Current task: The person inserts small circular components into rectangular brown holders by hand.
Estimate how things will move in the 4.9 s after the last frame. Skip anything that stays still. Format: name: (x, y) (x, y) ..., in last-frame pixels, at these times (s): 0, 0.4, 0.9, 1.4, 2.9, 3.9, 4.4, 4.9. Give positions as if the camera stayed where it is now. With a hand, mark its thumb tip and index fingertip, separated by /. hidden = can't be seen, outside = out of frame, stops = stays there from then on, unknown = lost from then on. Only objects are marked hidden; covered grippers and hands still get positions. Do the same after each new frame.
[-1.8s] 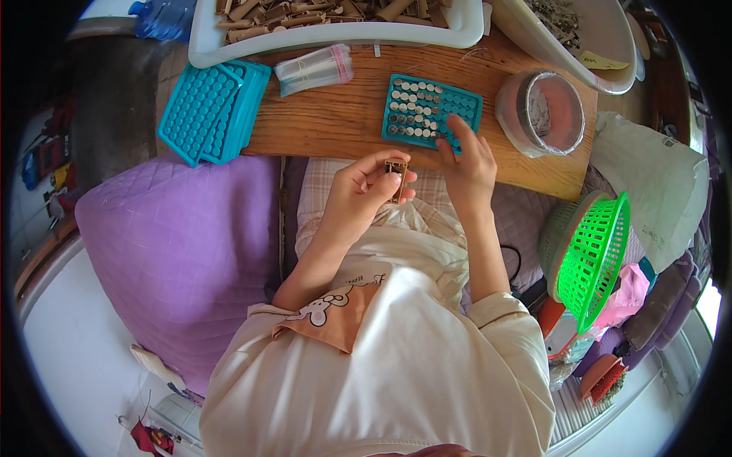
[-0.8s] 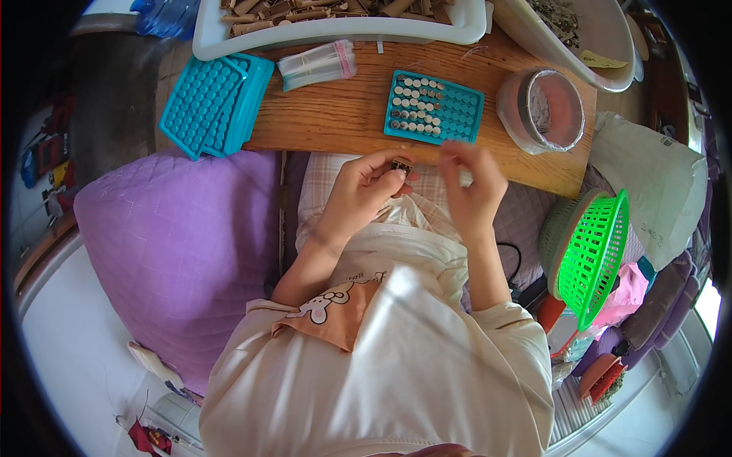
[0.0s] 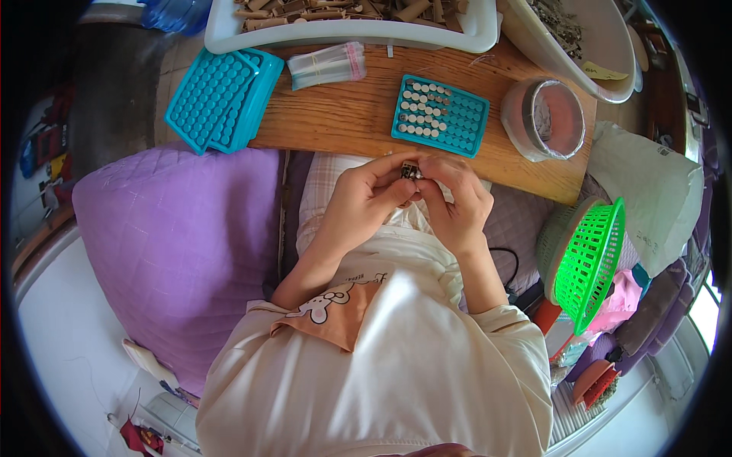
brown plastic holder: (409, 174) (413, 183) (352, 154) (354, 154) (421, 159) (415, 141) (426, 157) (428, 162)
brown half-round cover: hidden hidden hidden hidden (429, 156) (419, 140) (428, 157) (430, 162)
left hand: (412, 184)/(416, 158) (412, 195)/(415, 176) (354, 151)/(362, 133) (355, 150)/(359, 125) (451, 168)/(440, 141) (401, 141)/(414, 117) (411, 144)/(431, 131) (408, 143)/(437, 143)
right hand: (420, 178)/(426, 165) (424, 183)/(415, 151) outside outside (410, 178)/(411, 157) (545, 103)/(544, 95) (568, 116)/(562, 106) (504, 145)/(499, 128)

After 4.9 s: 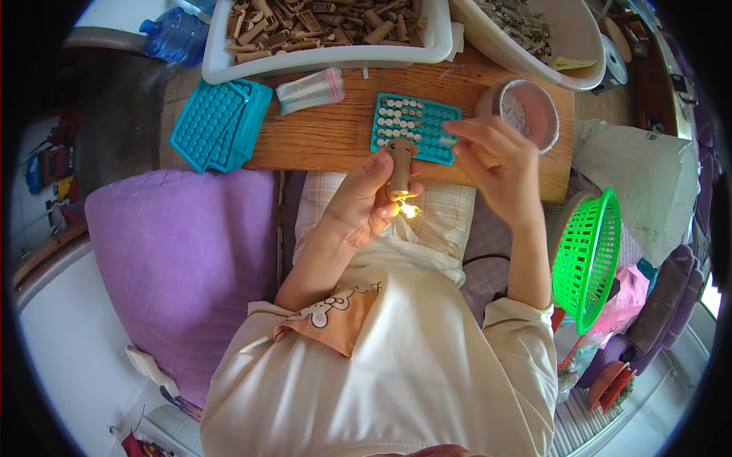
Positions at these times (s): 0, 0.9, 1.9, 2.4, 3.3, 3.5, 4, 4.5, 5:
brown plastic holder: (399, 167) (451, 223) hidden hidden hidden hidden hidden hidden hidden
brown plastic holder: hidden hidden hidden outside (393, 79) (414, 99) (395, 128) (391, 129) (398, 136)
brown half-round cover: (400, 167) (453, 224) hidden hidden hidden hidden hidden hidden hidden
clear LED light insert: hidden hidden hidden hidden (601, 85) (443, 118) (409, 132) (392, 138) (399, 134)
left hand: (377, 150)/(408, 150) (454, 209)/(467, 215) (314, 28)/(292, 13) outside (378, 68)/(412, 53) (402, 91)/(430, 70) (397, 149)/(393, 102) (389, 155)/(393, 102) (388, 130)/(407, 113)
right hand: (468, 143)/(459, 127) (467, 226)/(456, 196) (526, 13)/(524, 7) outside (603, 42)/(597, 21) (471, 99)/(458, 86) (421, 137)/(428, 131) (411, 164)/(410, 149) (407, 167)/(408, 142)

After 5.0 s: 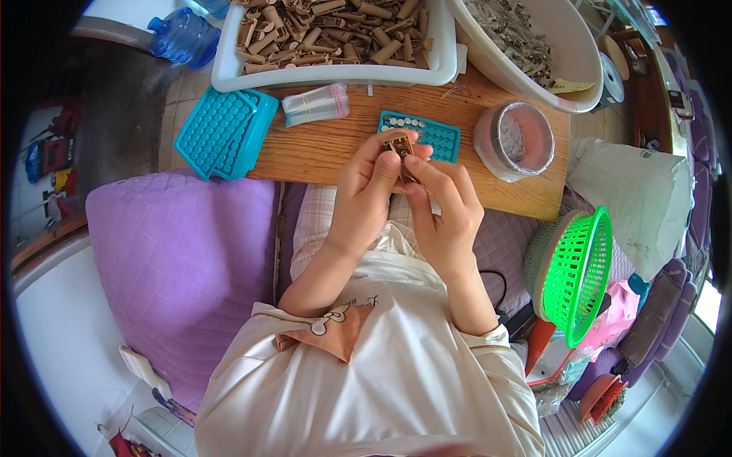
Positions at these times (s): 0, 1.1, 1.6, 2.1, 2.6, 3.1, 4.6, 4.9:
brown plastic holder: (401, 157) (401, 156) (365, 162) (382, 174) (389, 174) (386, 182) (389, 196) (379, 194)
clear LED light insert: (403, 154) (400, 154) (365, 161) (382, 173) (389, 174) (387, 180) (391, 193) (381, 190)
left hand: (393, 152)/(411, 134) (389, 150)/(407, 138) (364, 158)/(366, 140) (379, 168)/(384, 150) (391, 181)/(396, 159) (387, 171)/(400, 163) (392, 206)/(410, 199) (381, 192)/(397, 183)
right hand: (408, 186)/(411, 163) (427, 172)/(426, 142) (431, 144)/(435, 129) (425, 135)/(426, 123) (400, 179)/(406, 174) (425, 136)/(423, 122) (415, 147)/(423, 129) (427, 132)/(431, 123)

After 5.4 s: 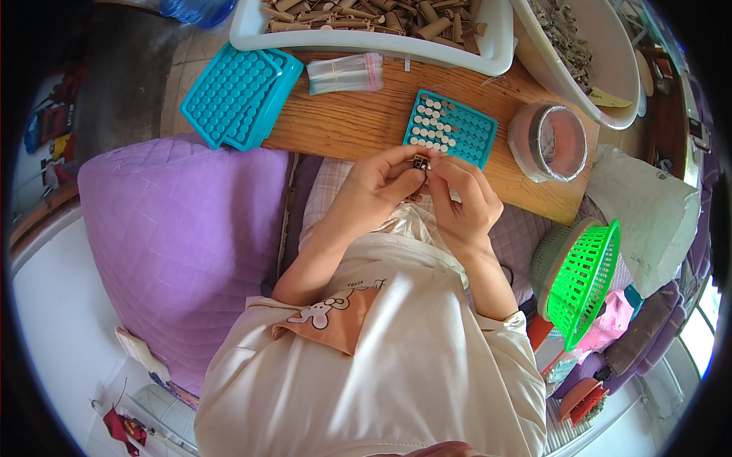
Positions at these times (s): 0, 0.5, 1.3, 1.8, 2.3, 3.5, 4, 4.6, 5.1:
brown plastic holder: (420, 167) (431, 189) (394, 185) (394, 178) (383, 183) (436, 138) (452, 152) (467, 175) (466, 165)
brown half-round cover: hidden hidden hidden hidden outside (449, 141) (468, 158) (473, 176) (471, 169)
left hand: (423, 174)/(434, 155) (430, 202)/(437, 184) (396, 188)/(413, 174) (396, 176)/(409, 166) (384, 183)/(399, 171) (443, 163)/(438, 109) (455, 169)/(460, 125) (500, 205)/(484, 154) (491, 189)/(483, 154)
right hand: (435, 171)/(441, 163) (443, 195)/(441, 170) outside outside outside (443, 166)/(462, 147) (459, 182)/(477, 163) (452, 187)/(471, 174) (469, 191)/(472, 176)

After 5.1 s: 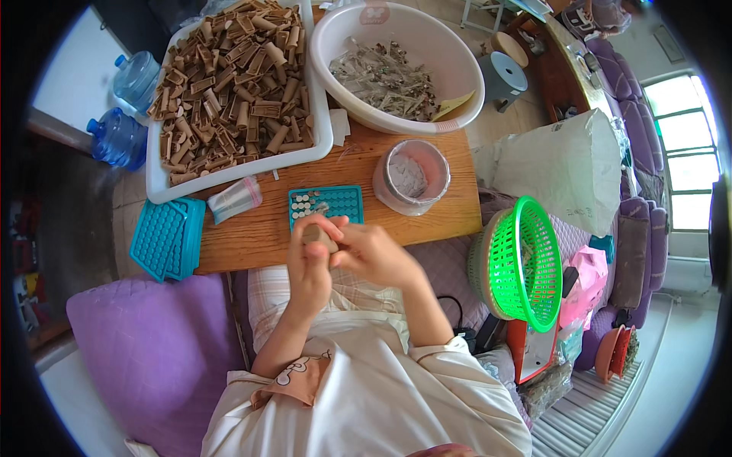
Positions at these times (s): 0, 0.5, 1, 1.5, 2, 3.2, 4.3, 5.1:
brown plastic holder: (317, 238) (305, 241) (313, 237) (327, 237) (318, 235) (327, 252) (342, 246) (342, 233)
brown half-round cover: (321, 239) (308, 241) (317, 237) (330, 237) (321, 235) (329, 252) (344, 246) (344, 233)
left hand: (320, 249)/(326, 224) (312, 246)/(307, 220) (325, 244)/(319, 219) (337, 244)/(329, 220) (312, 233)/(323, 208) (313, 237)/(338, 229) (332, 231)/(357, 231) (347, 239)/(336, 225)
right hand: (335, 254)/(336, 242) (405, 175)/(404, 174) (424, 159)/(418, 159) (437, 158)/(429, 158) (455, 144)/(450, 136) (351, 251)/(344, 246) (362, 236)/(359, 230) (348, 250)/(352, 224)

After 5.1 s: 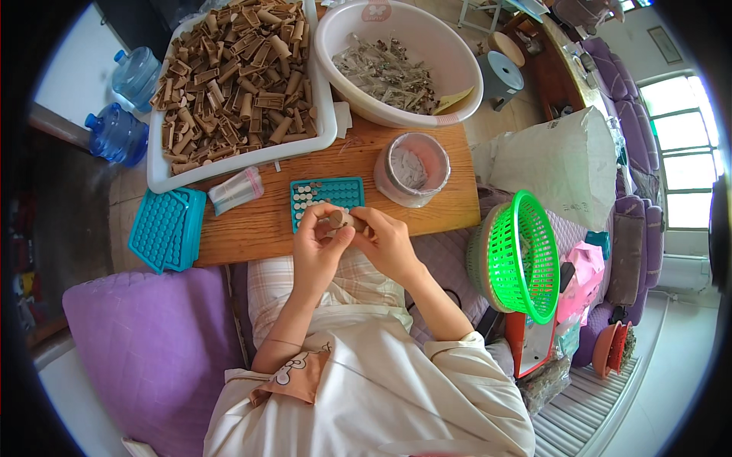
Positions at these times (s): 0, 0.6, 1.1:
left hand: (352, 227)/(340, 213) (380, 250)/(364, 229) (330, 241)/(329, 232)
right hand: (351, 238)/(356, 213) (509, 224)/(518, 206) (472, 120)/(469, 107)

